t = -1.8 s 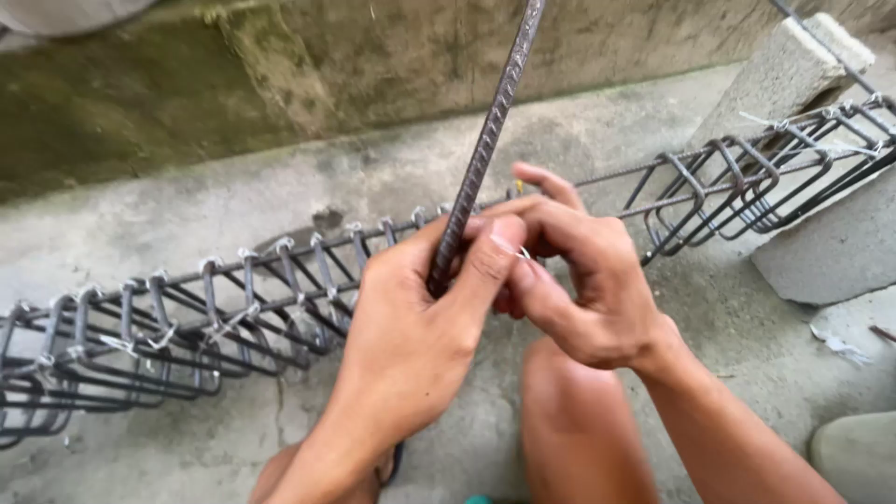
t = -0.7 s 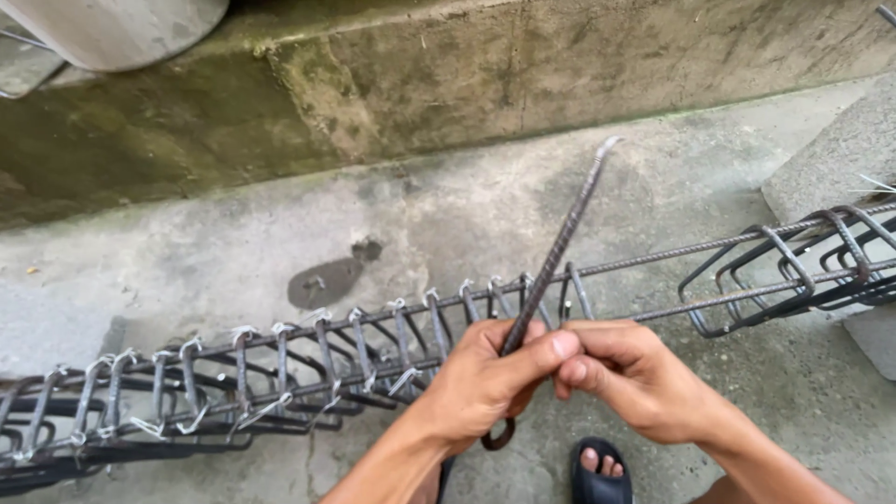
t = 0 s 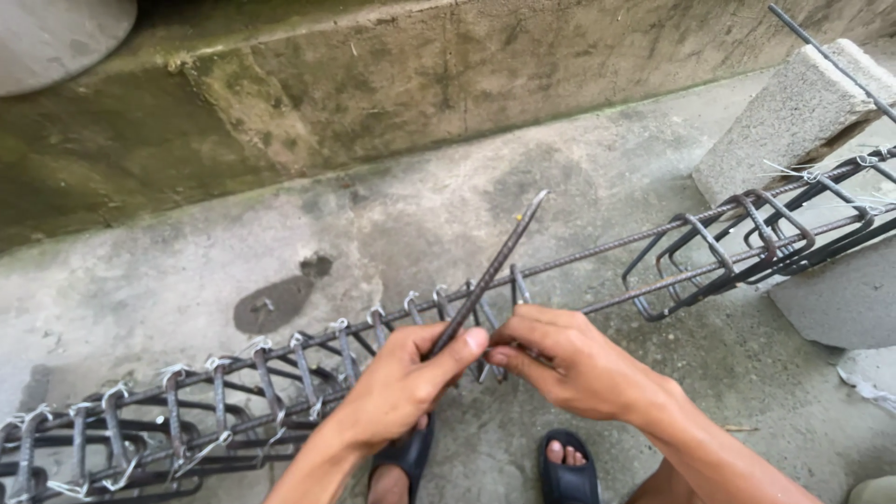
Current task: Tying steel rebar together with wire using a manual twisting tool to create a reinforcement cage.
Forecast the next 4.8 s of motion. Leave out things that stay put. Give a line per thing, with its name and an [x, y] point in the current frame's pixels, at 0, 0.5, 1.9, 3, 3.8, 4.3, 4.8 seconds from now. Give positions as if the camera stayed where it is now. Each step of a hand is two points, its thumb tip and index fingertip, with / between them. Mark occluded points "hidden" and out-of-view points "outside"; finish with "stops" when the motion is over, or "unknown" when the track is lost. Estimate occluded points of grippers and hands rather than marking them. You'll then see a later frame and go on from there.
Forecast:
steel rebar tying hook: [473, 297] [464, 318] [430, 289] [471, 327] [491, 291] [519, 308] [519, 300]
folded silver tie wire: [483, 364] [479, 366] [463, 346] [488, 347] [516, 300] [549, 343] [564, 309]
left hand: [473, 341]/[480, 374] [466, 362]/[436, 400] [447, 314]/[441, 358] [475, 366]/[455, 408] [499, 345]/[508, 356] [527, 352]/[538, 365] [524, 348]/[536, 360]
right hand: [497, 359]/[503, 356] [513, 370]/[493, 366] [480, 353]/[488, 353] [527, 365]/[502, 359] [528, 263]/[510, 272] [598, 240]/[578, 267] [627, 240]/[573, 237]

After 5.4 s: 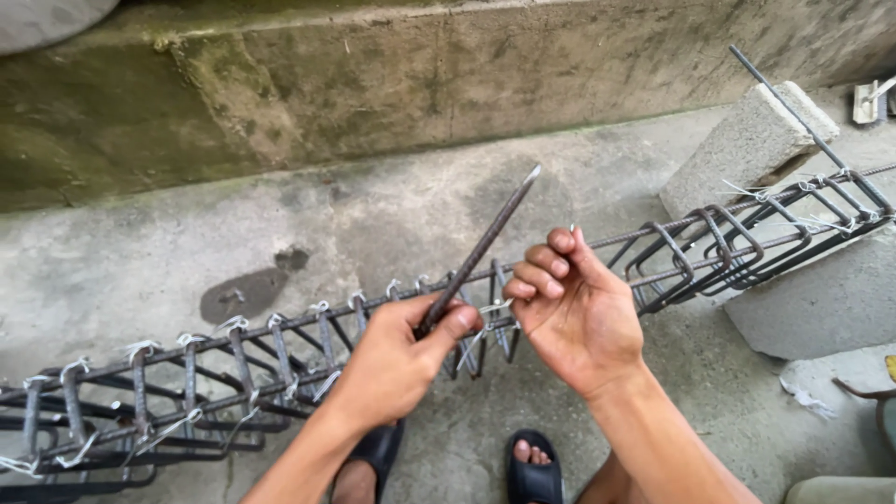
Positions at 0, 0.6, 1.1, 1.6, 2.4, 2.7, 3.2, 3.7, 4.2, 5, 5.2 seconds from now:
steel rebar tying hook: [459, 277] [420, 263] [352, 260] [413, 244] [520, 304] [534, 315] [442, 246] [516, 290] [470, 257] [430, 230] [441, 231]
folded silver tie wire: [498, 305] [480, 324] [509, 286] [474, 304] [505, 284] [490, 300] [469, 333] [462, 313] [442, 288] [457, 323] [461, 322]
left hand: [467, 321]/[475, 333] [427, 333]/[425, 348] [423, 299]/[440, 279] [443, 297]/[456, 299] [469, 356]/[497, 328] [472, 361]/[498, 346] [446, 301]/[468, 326] [464, 350]/[487, 340] [453, 315]/[451, 356] [448, 284]/[464, 319] [453, 291]/[470, 319]
right hand: [580, 228]/[575, 244] [549, 252]/[540, 286] [608, 232]/[599, 262] [564, 255]/[550, 285] [503, 281]/[484, 281] [492, 300]/[478, 305] [492, 292]/[473, 307] [471, 341]/[452, 341] [452, 366]/[453, 386] [460, 347]/[448, 315] [461, 345]/[444, 304]

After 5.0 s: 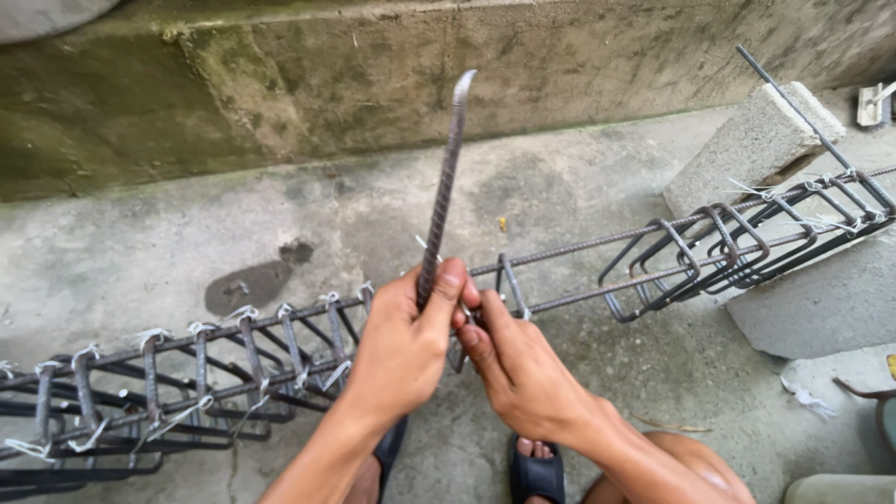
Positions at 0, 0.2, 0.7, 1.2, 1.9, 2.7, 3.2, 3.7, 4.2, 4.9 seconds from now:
steel rebar tying hook: [440, 217] [451, 218] [461, 208] [490, 231] [482, 247] [550, 335] [458, 229] [494, 261] [453, 273] [467, 275]
folded silver tie wire: [465, 311] [468, 310] [470, 312] [462, 306] [480, 298] [608, 234] [654, 230] [668, 197] [658, 198] [639, 196]
left hand: [456, 272]/[472, 307] [462, 278]/[478, 307] [467, 277]/[476, 312] [454, 306]/[466, 297] [510, 311]/[515, 307] [545, 370]/[544, 352] [453, 278]/[438, 237] [475, 307]/[466, 266] [448, 285]/[433, 291] [460, 297]/[444, 296]
right hand: [467, 335]/[455, 304] [469, 334]/[451, 293] [467, 330]/[450, 299] [459, 330]/[446, 282] [529, 269]/[474, 294] [610, 243]/[591, 266] [665, 236]/[632, 250] [697, 211]/[637, 245] [690, 209]/[633, 243] [644, 206]/[608, 245]

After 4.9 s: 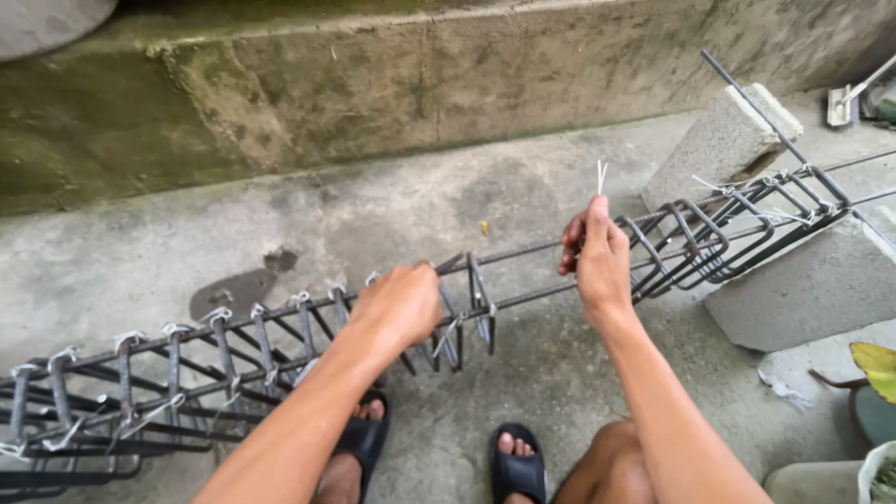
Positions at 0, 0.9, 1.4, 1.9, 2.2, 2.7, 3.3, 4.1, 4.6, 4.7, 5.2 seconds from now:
steel rebar tying hook: [440, 272] [398, 220] [415, 259] [399, 252] [402, 249] [404, 252] [398, 252] [382, 256] [398, 283] [401, 284] [412, 278]
folded silver tie wire: [599, 190] [571, 202] [556, 212] [502, 248] [487, 247] [488, 249] [486, 243] [479, 261] [474, 260] stops
left hand: [432, 293]/[418, 294] [399, 241]/[389, 244] [410, 272]/[401, 276] [392, 277]/[387, 270] [395, 275]/[393, 268] [394, 273]/[395, 267] [394, 271]/[391, 267] [369, 275]/[369, 269] [380, 301]/[385, 286] [385, 301]/[387, 287] [378, 299]/[398, 299]
right hand: [604, 200]/[573, 238] [577, 210]/[566, 219] [555, 219]/[545, 218] [498, 237]/[499, 235] [486, 244]/[490, 246] [485, 243]/[490, 245] [487, 237]/[494, 235] [476, 256]/[474, 251] [479, 297]/[472, 289] [480, 297]/[473, 290] [474, 289]/[470, 276]

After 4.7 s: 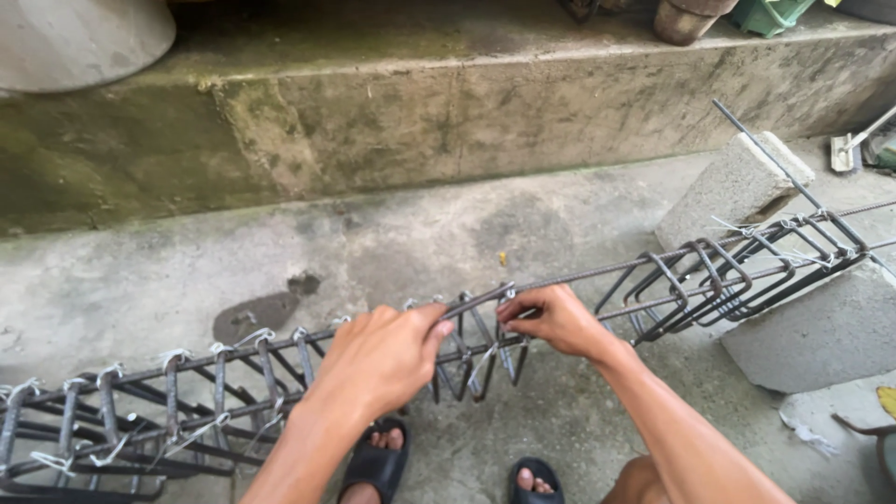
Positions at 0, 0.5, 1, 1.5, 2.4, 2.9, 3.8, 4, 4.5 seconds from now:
steel rebar tying hook: [451, 312] [463, 308] [442, 298] [434, 297] [444, 311] [459, 315] [447, 287] [459, 306] [463, 310]
left hand: [437, 328]/[436, 314] [433, 326]/[447, 327] [428, 320]/[427, 317] [427, 320]/[421, 334] [434, 333]/[430, 366] [469, 359]/[464, 380] [441, 306]/[436, 318] [445, 328]/[440, 341] [438, 338]/[442, 347]
right hand: [512, 329]/[506, 321] [505, 321]/[503, 308] [507, 298]/[512, 288] [514, 295]/[519, 287] [517, 293]/[519, 283] [517, 294]/[519, 283] [519, 304]/[518, 290] [518, 306]/[515, 293] [513, 314]/[512, 302]

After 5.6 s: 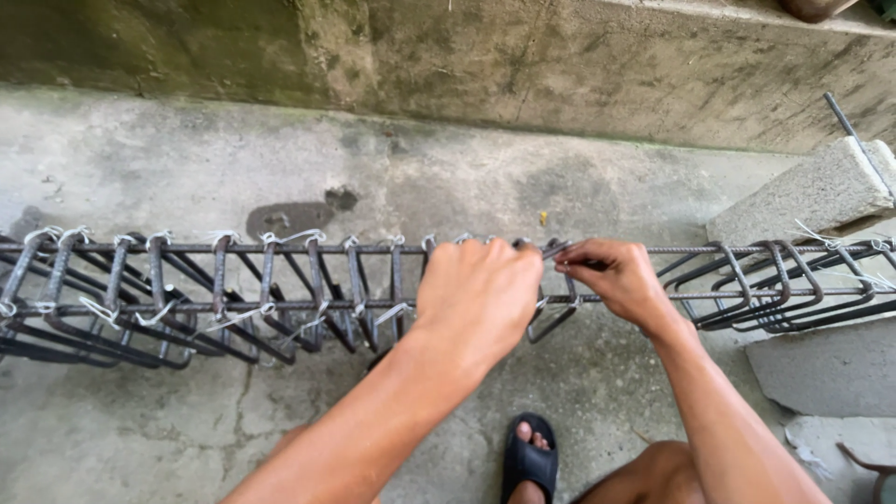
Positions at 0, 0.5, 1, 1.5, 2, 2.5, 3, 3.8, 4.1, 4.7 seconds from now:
steel rebar tying hook: [546, 253] [537, 249] [533, 251] [503, 252] [525, 258] [534, 248] [537, 252] [540, 257] [534, 255] [518, 258]
folded silver tie wire: [556, 248] [559, 242] [562, 234] [560, 247] [570, 247] [565, 243] [584, 241] [579, 242] [571, 241] [569, 241]
left hand: [511, 273]/[509, 281] [502, 271]/[501, 278] [501, 276]/[501, 279] [490, 269]/[477, 280] [518, 275]/[505, 294] [519, 260]/[505, 281] [517, 267]/[506, 280] [514, 274]/[509, 272] [512, 281]/[501, 286] [503, 275]/[498, 291]
right hand: [563, 274]/[562, 265] [567, 253]/[570, 239] [574, 229]/[573, 230] [571, 240]/[572, 242] [581, 255]/[577, 247] [568, 258]/[564, 249] [564, 281]/[551, 277] [561, 281]/[548, 278] [563, 272]/[552, 265] [568, 248]/[569, 242]

